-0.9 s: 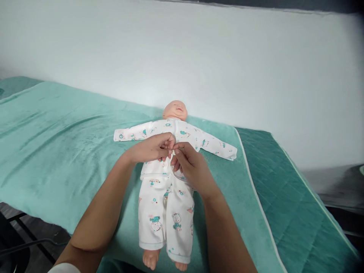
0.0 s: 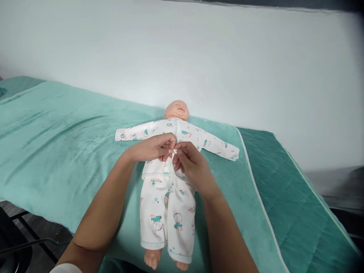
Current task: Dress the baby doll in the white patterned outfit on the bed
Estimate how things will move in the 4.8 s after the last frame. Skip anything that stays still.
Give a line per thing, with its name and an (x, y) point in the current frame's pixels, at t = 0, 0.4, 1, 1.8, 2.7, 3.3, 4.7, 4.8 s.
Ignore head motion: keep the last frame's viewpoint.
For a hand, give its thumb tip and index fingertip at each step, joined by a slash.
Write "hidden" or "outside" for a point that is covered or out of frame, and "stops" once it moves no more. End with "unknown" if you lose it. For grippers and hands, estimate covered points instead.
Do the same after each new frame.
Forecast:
baby doll in white patterned outfit: (172, 162) (173, 162) (174, 162) (173, 161) (173, 161) (173, 161) (171, 169) (171, 169)
left hand: (170, 153)/(171, 151) (171, 154)/(173, 150) (174, 151)/(175, 149) (170, 131)/(178, 127) (174, 135)/(180, 132) (175, 129)/(182, 120) (137, 178)/(139, 178) (133, 193)/(136, 190)
right hand: (178, 150)/(174, 150) (177, 150)/(174, 149) (177, 150)/(177, 150) (191, 144)/(188, 135) (184, 145)/(180, 136) (181, 144)/(183, 130) (194, 222)/(196, 198) (186, 247)/(191, 221)

